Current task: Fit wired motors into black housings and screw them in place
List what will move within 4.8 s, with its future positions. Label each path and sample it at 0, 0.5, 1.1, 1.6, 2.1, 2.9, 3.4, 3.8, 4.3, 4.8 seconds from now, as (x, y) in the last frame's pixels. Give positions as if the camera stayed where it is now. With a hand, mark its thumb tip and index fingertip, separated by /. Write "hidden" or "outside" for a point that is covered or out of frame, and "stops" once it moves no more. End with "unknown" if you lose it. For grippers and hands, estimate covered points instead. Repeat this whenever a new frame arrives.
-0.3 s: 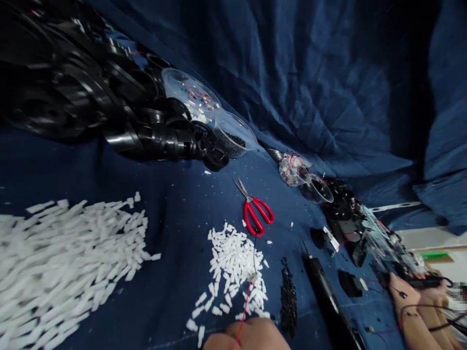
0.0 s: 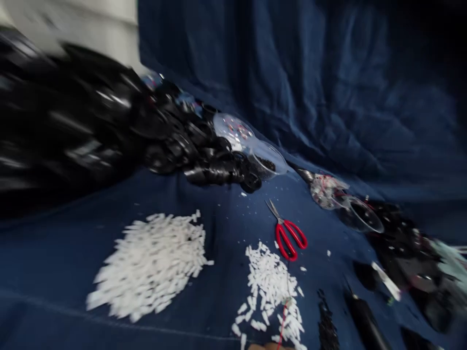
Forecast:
round black plastic housing: hidden hidden hidden hidden (249, 297) (239, 297) (233, 317) (235, 340) outside (244, 340)

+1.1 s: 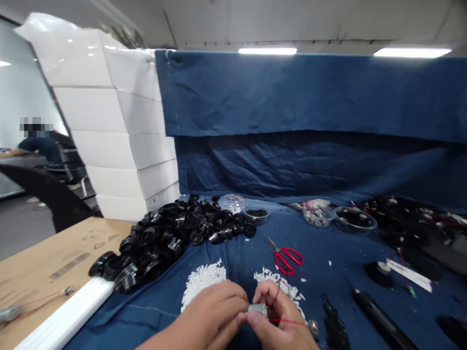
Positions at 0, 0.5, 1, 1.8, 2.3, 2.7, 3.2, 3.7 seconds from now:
small silver motor with red and black wires: (257, 311) (284, 280) (278, 278) (266, 287) (261, 294) (258, 304) hidden hidden
round black plastic housing: hidden hidden (247, 282) (243, 283) (240, 290) (242, 299) (253, 308) (246, 299)
left hand: (242, 311)/(250, 315) (222, 222)/(219, 217) (257, 262)/(255, 261) (244, 266)/(253, 267) (248, 273)/(254, 265) (250, 283)/(263, 286) (282, 331)/(276, 286) (278, 314)/(267, 271)
right hand: (254, 308)/(255, 308) (284, 274)/(281, 275) (273, 280)/(278, 271) (266, 294)/(266, 281) (260, 304)/(261, 288) (255, 320)/(256, 299) (276, 300)/(262, 280) (272, 310)/(267, 295)

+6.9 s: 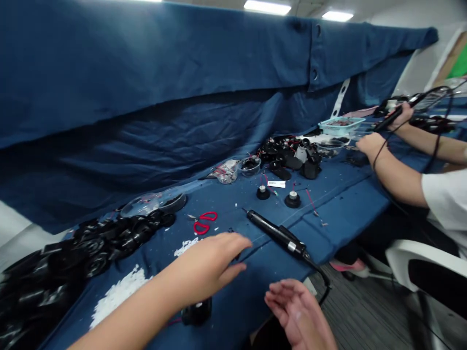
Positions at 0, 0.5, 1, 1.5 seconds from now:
black electric screwdriver: (276, 232) (280, 231) (303, 247) (300, 246)
left hand: (242, 269)/(252, 248) (276, 238)/(277, 229) (240, 240)/(240, 236) (227, 257)/(228, 260)
right hand: (295, 295)/(286, 283) (309, 267)/(295, 254) (315, 234)/(307, 232) (311, 235)/(304, 233)

